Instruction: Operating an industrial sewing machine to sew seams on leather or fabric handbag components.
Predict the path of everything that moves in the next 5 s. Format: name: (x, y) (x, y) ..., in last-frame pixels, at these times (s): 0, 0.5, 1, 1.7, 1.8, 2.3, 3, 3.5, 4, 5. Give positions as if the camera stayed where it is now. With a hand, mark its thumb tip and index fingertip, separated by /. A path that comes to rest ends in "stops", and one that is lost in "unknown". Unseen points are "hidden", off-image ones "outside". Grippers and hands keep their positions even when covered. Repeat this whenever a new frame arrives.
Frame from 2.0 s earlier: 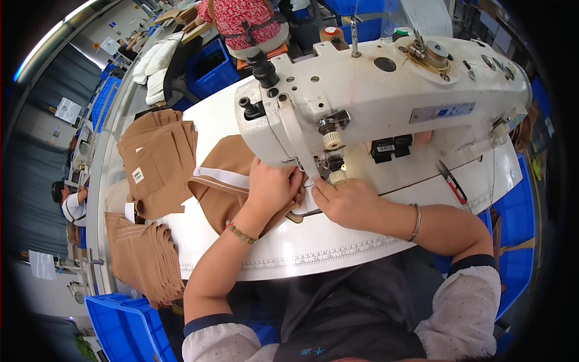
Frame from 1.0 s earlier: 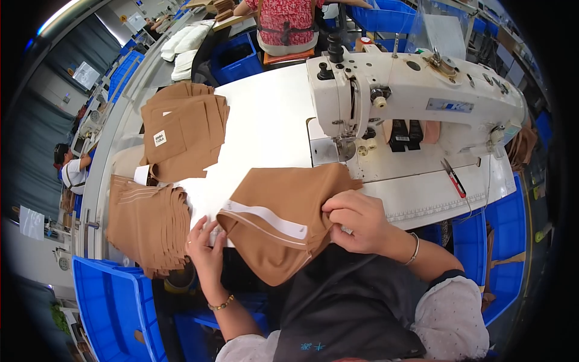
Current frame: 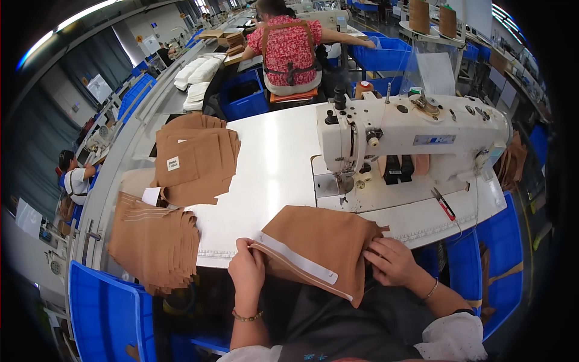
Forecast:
brown sewn fabric pouch with white strip: (315, 249) (271, 265) (280, 247) (271, 243) (276, 247) (341, 218) (398, 247) (490, 277) (484, 266) hidden
left hand: (254, 246)/(249, 242) (203, 225)/(218, 218) (252, 233)/(253, 230) (226, 220)/(229, 210) (215, 221)/(222, 212) (257, 214)/(254, 213) (270, 220)/(264, 209) (266, 217)/(262, 212) (278, 225)/(276, 223) (203, 185)/(205, 193)
right hand: (373, 264)/(367, 254) (346, 255)/(344, 246) (324, 278)/(319, 270) (329, 253)/(330, 249) (348, 244)/(349, 243) (412, 223)/(415, 220) (396, 274)/(389, 265) (490, 296)/(493, 285) (466, 290)/(471, 274) (451, 239)/(450, 229)

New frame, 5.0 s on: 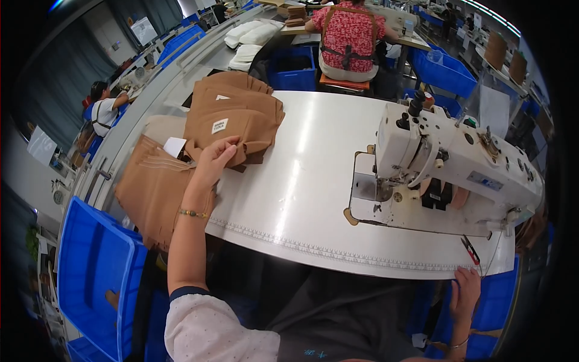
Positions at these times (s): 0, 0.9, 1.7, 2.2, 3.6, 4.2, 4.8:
brown fabric panel with logo pocket: (231, 134) (287, 218) (358, 215) (343, 260) hidden hidden hidden
brown fabric panel with thin white stripe: (156, 190) (150, 189) (288, 218) (310, 220) (329, 219) (325, 220) (324, 227)
left hand: (231, 149)/(231, 157) (173, 192)/(172, 197) (334, 193)/(332, 183) (355, 191)/(352, 186) (365, 207)/(363, 203) (364, 210)/(364, 206) (351, 187)/(353, 185)
right hand: (457, 281)/(461, 271) (339, 265)/(345, 238) (328, 266)/(334, 237) (331, 264)/(336, 246) (371, 213)/(367, 211) (370, 217)/(368, 217) (350, 250)/(347, 247)

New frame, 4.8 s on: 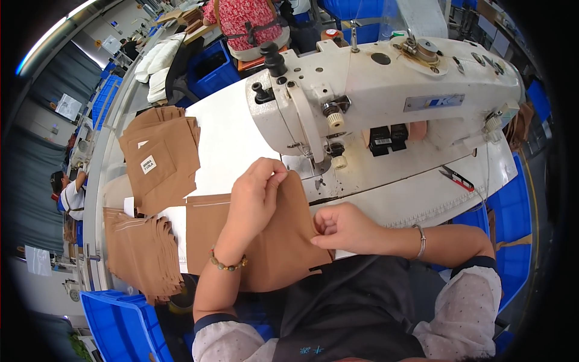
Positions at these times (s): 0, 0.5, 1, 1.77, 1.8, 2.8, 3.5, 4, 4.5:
brown fabric panel with thin white stripe: (258, 235) (253, 235) (257, 229) (258, 226) (258, 226) (259, 222) stops
left hand: (280, 176)/(280, 173) (304, 175)/(303, 175) (307, 170)/(306, 173) (306, 176)/(301, 174) (306, 176)/(301, 174) (305, 165)/(303, 154) (304, 167)/(300, 160) (303, 171)/(293, 164) (299, 172)/(290, 166)
right hand: (311, 238)/(308, 235) (319, 245)/(328, 248) (326, 194)/(318, 187) (329, 194)/(322, 185) (329, 194)/(322, 184) (333, 187)/(319, 174) (332, 188)/(331, 184) (335, 218)/(329, 205) (334, 218)/(329, 205)

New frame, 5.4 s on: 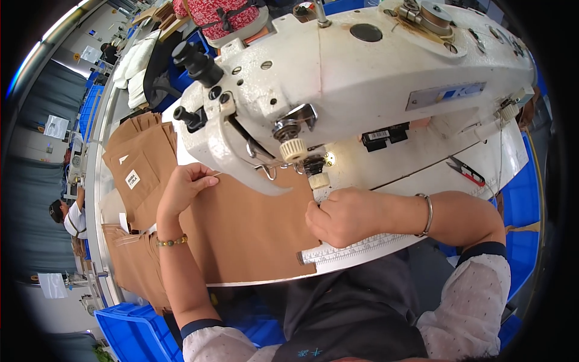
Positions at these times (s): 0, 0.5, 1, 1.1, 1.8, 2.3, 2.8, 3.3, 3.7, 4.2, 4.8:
brown fabric panel with thin white stripe: (249, 224) (243, 225) (242, 223) (242, 223) (237, 223) stops
black barcode label: (375, 139) (375, 139) (375, 139) (375, 139) (346, 162) (322, 192) (326, 208) (331, 213) (305, 191) (301, 184) (294, 209)
black care label: (398, 133) (398, 133) (398, 133) (398, 133) (398, 133) (398, 133) (397, 128) (338, 209) (307, 196) (303, 185) (295, 212)
left hand: (217, 180)/(214, 175) (297, 211)/(303, 187) (297, 205)/(305, 186) (296, 204)/(304, 185) (332, 204)/(344, 206) (318, 186)/(329, 185) (324, 199)/(332, 197) (328, 210)/(332, 211) (300, 193)/(292, 174) (294, 192)/(291, 186) (294, 211)/(288, 206)
right hand: (327, 223)/(333, 217) (325, 224)/(330, 216) (323, 221)/(320, 208) (330, 218)/(337, 211) (367, 198)/(367, 194) (384, 144)/(384, 140) (408, 124)/(407, 125) (346, 238)/(350, 236) (323, 192)/(318, 183) (328, 182)/(330, 175) (329, 221)/(325, 209)

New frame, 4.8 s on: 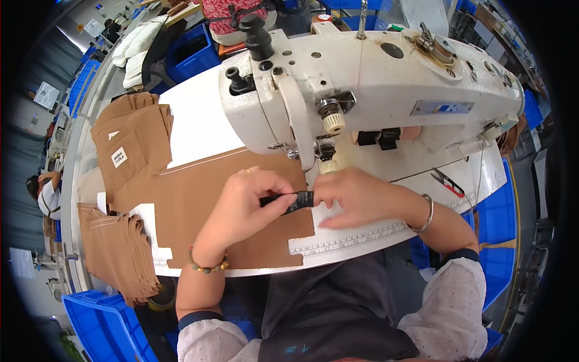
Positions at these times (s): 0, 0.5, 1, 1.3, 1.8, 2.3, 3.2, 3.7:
black barcode label: (289, 201) (313, 292) (325, 291) (321, 274) (293, 189) (292, 188) (295, 188) (289, 188)
black care label: (297, 200) hidden hidden hidden (299, 187) (299, 185) (300, 184) (292, 184)
left hand: (291, 202)/(286, 197) (328, 300)/(327, 296) (337, 299)/(337, 295) (336, 285)/(335, 281) (287, 185)/(283, 183) (286, 180)/(281, 179) stops
right hand: (321, 217)/(318, 204) (314, 234)/(317, 229) (306, 222)/(298, 219) (296, 205)/(294, 203) (320, 226)/(315, 218) (322, 235)/(317, 226) (318, 232)/(314, 226) (319, 202)/(307, 191)

